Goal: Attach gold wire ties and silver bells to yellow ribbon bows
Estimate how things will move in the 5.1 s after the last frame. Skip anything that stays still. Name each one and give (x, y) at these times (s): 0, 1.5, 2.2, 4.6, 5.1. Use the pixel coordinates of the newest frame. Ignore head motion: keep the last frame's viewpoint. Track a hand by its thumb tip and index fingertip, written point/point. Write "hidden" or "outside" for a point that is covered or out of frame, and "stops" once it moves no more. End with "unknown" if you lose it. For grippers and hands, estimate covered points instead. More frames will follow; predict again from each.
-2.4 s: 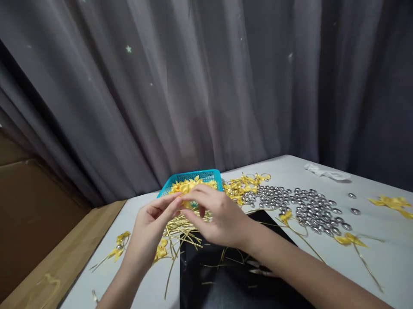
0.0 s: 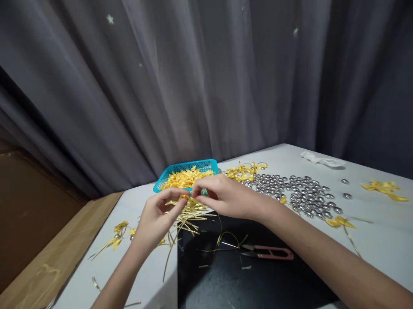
yellow ribbon bow: (190, 202) (194, 208) (198, 210) (206, 225) (207, 228)
left hand: (190, 199)/(189, 196) (188, 206)/(186, 212) (191, 212)/(190, 219) (201, 227)/(200, 231) (200, 232)/(200, 235)
right hand: (198, 197)/(194, 202) (199, 205)/(200, 207) (205, 206)/(206, 209) unknown

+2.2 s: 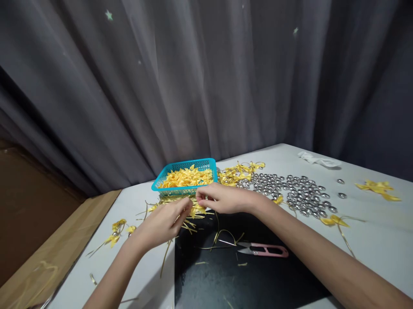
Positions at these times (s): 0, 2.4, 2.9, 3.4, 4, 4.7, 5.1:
yellow ribbon bow: (196, 208) (204, 223) (204, 226) (213, 234) (223, 243) (229, 219) (234, 218)
left hand: (188, 210)/(187, 217) (198, 224)/(197, 229) (198, 229)/(198, 232) (206, 233)/(207, 236) (215, 242)/(214, 247) (190, 231)/(193, 230) (213, 244)/(215, 237)

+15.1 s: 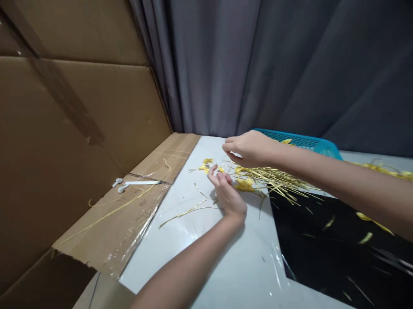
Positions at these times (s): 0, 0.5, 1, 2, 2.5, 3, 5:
long yellow thread: hidden hidden hidden hidden (395, 296) hidden outside
right hand: (231, 154)/(232, 157) (347, 188)/(341, 189) (379, 241)/(368, 241) outside/(376, 302) outside outside outside

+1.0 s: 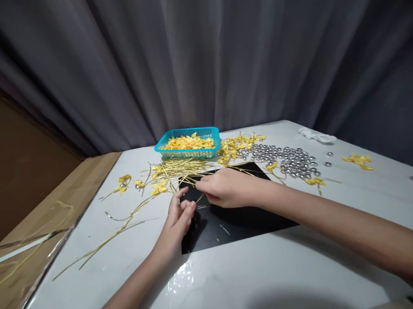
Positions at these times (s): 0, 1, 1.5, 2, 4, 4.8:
yellow ribbon bow: (236, 176) (236, 176) (236, 176) (236, 176) (236, 176) (257, 183)
long yellow thread: hidden hidden (215, 224) hidden (280, 203) (271, 218)
left hand: (193, 199)/(192, 192) (210, 224)/(214, 240) (207, 219)/(210, 233) (199, 210)/(202, 222) unknown
right hand: (209, 194)/(207, 196) (214, 240)/(211, 235) (225, 229)/(219, 232) (239, 224)/(240, 224) (289, 152)/(285, 159) (267, 169)/(265, 173)

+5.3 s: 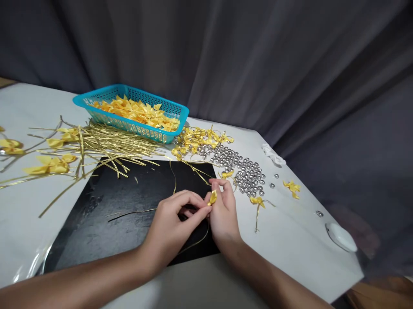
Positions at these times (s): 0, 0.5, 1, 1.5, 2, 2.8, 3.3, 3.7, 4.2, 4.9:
yellow ribbon bow: (212, 198) (208, 198) (208, 201) (201, 196) (196, 194) (194, 197) (195, 196) (195, 195) (194, 195) (191, 198)
long yellow thread: (197, 243) (191, 242) (191, 241) (194, 237) (194, 237) (192, 239) (192, 239) (192, 239) (192, 239) (185, 246)
silver sewing needle: hidden hidden hidden (222, 177) (211, 179) hidden hidden hidden hidden hidden
left hand: (208, 207)/(207, 212) (210, 206)/(208, 201) (207, 206)/(211, 196) (204, 200)/(202, 193) (200, 200)/(202, 193) (199, 207)/(204, 193) (199, 206)/(205, 190) (199, 206)/(205, 190) (198, 205)/(205, 191) (199, 205)/(202, 196)
right hand: (214, 180)/(211, 184) (217, 179)/(215, 182) (218, 180)/(216, 181) (234, 184)/(229, 177) (222, 188)/(219, 182) (214, 199)/(205, 200) (214, 200)/(204, 199) (214, 199)/(204, 199) (213, 199)/(204, 199) (206, 208)/(199, 212)

